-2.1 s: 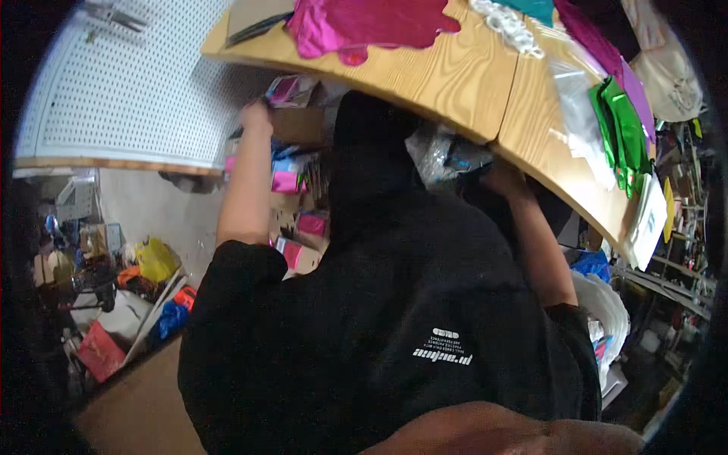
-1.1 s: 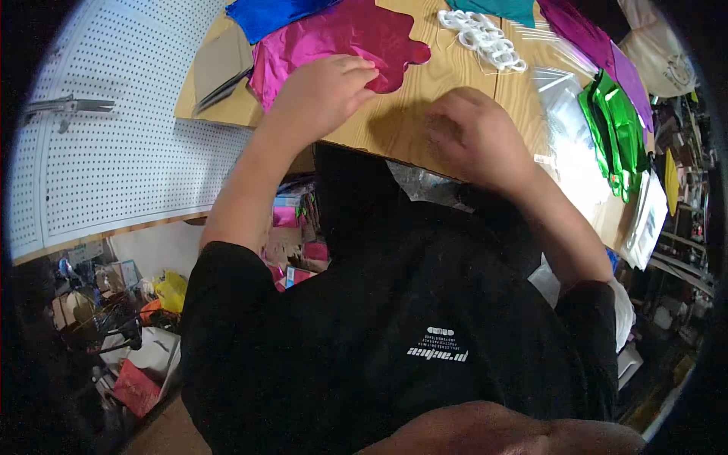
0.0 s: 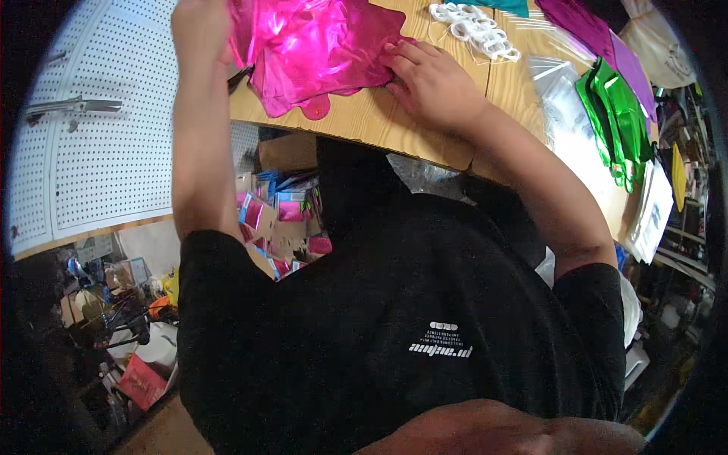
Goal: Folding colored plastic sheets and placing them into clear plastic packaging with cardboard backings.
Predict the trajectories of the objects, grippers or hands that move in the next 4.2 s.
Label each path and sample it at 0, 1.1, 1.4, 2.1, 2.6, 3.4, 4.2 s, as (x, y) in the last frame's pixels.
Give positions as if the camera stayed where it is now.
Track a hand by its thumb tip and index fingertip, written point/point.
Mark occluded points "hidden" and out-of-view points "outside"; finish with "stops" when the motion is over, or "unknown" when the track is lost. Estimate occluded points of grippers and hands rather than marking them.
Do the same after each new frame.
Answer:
pink foil balloon sheet: (307, 40) (440, 88) (440, 106) (433, 110) (433, 110) (433, 110) hidden
dark blue foil balloon sheet: (257, 16) (257, 16) (257, 16) outside outside hidden (446, 93)
left hand: outside (480, 169)/(484, 136) (343, 9)/outside (293, 2)/(275, 5) outside outside (447, 171)/(443, 132)
right hand: (397, 83)/(391, 57) (500, 172)/(497, 137) (498, 180)/(498, 135) (347, 6)/outside (314, 24)/(319, 0) outside (503, 132)/(516, 97)

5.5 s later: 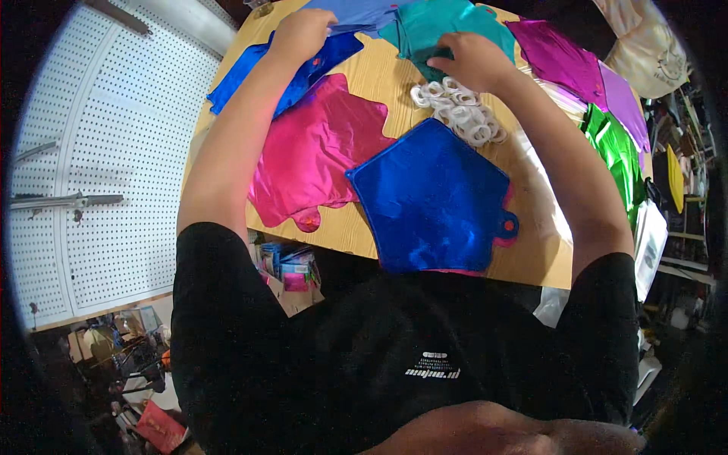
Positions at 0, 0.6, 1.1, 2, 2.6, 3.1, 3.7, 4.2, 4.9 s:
pale blue foil balloon sheet: (358, 14) (345, 16) (262, 4) (399, 141) (431, 193) stops
teal foil balloon sheet: (446, 23) (446, 23) (446, 23) (446, 23) (446, 23) (446, 23) (476, 47) (470, 46) (448, 36)
left hand: (330, 28)/(333, 21) (332, 16)/(325, 13) outside (379, 224)/(390, 213) (418, 281)/(411, 248) (467, 70)/(472, 57) (459, 67)/(458, 61) (463, 8)/(461, 1) (412, 23)/(400, 5)
right hand: (432, 60)/(444, 48) (349, 56)/(349, 36) (371, 50)/(382, 36) (458, 114)/(454, 103) (497, 220)/(519, 177) (502, 211)/(532, 176) (516, 124)/(527, 105) (547, 25)/(518, 37) (503, 15)/(488, 18)

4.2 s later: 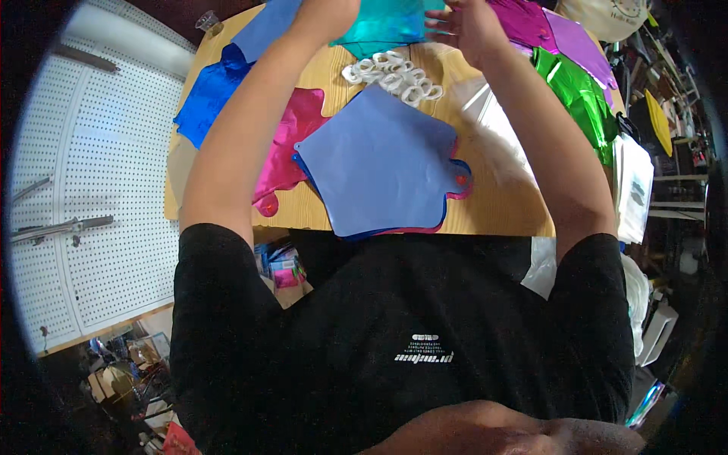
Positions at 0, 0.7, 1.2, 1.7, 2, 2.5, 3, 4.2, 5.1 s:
teal foil balloon sheet: (389, 18) (370, 15) (363, 12) (363, 9) (387, 5) (359, 4) outside (420, 178) (379, 172)
left hand: outside (326, 12)/outside outside outside (357, 36)/outside outside outside (301, 170)/(309, 140) (321, 151)/(315, 139)
right hand: outside outside (394, 31)/(402, 27) (402, 36)/(402, 28) (404, 39)/(405, 26) (400, 38)/(399, 23) (401, 37)/(400, 22) (469, 160)/(462, 132) (457, 161)/(465, 162)

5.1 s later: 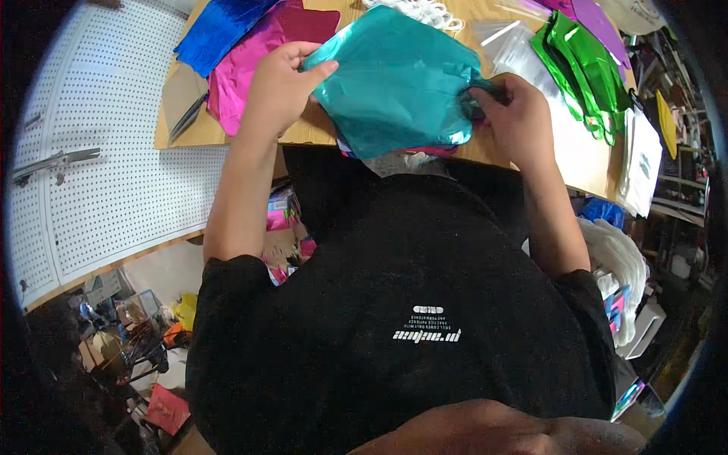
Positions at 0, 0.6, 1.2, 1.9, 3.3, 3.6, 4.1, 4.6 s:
teal foil balloon sheet: (396, 85) (410, 82) (426, 89) (426, 89) (426, 89) hidden hidden hidden
magenta foil balloon sheet: outside outside outside outside (434, 18) (398, 71) (395, 79) (419, 97)
left hand: (335, 63)/(328, 54) (345, 57)/(324, 36) outside outside (411, 67)/(424, 56) (397, 127)/(404, 117) (381, 146)/(386, 131) (434, 72)/(440, 37)
right hand: (477, 89)/(484, 92) (480, 103)/(498, 100) (539, 68)/(562, 74) (553, 4)/outside (513, 26)/(505, 23) (465, 65)/(479, 51) (468, 87)/(476, 76) (493, 92)/(521, 80)

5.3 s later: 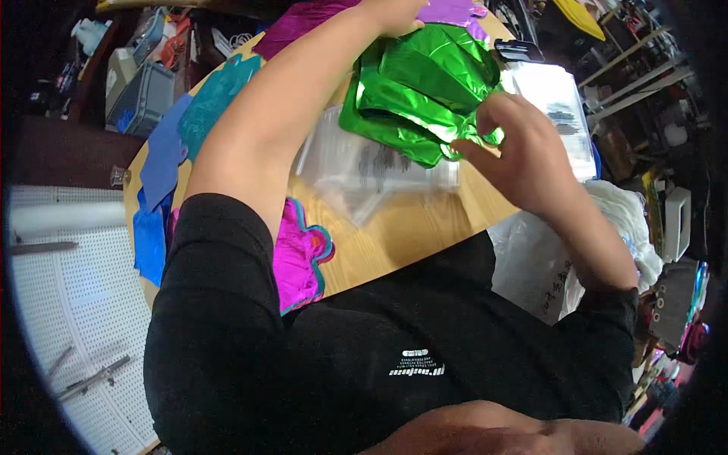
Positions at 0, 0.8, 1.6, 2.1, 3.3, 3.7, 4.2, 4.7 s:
lilac foil balloon sheet: (447, 11) (439, 16) (416, 3) (234, 179) (275, 243) (298, 259) stops
green foil balloon sheet: (435, 74) (435, 74) (435, 74) (435, 74) (435, 74) (435, 74) (461, 97) (442, 100)
left hand: (430, 20)/(430, 7) outside outside (195, 257)/(191, 253) (280, 287)/(257, 269) (381, 135)/(390, 108) (440, 98)/(444, 82) (416, 68)/(419, 60)
right hand: (473, 145)/(494, 129) (454, 38)/(462, 27) (444, 39)/(450, 20) (368, 38)/(364, 51) (332, 242)/(334, 230) (427, 191)/(444, 186) (452, 159)/(466, 140) (450, 163)/(462, 143)

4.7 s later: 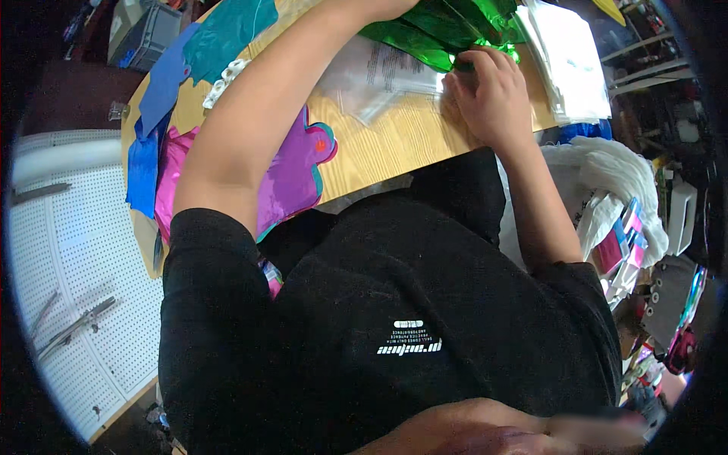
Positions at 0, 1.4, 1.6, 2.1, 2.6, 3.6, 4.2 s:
green foil balloon sheet: (449, 23) (310, 82) (288, 129) (272, 155) (272, 155) (262, 174) (275, 175)
right hand: (458, 74)/(470, 56) (313, 92)/(321, 59) (304, 113)/(310, 98) (301, 136)/(294, 104) (304, 142)/(299, 113) (292, 154)/(285, 103) (331, 160)/(305, 117)

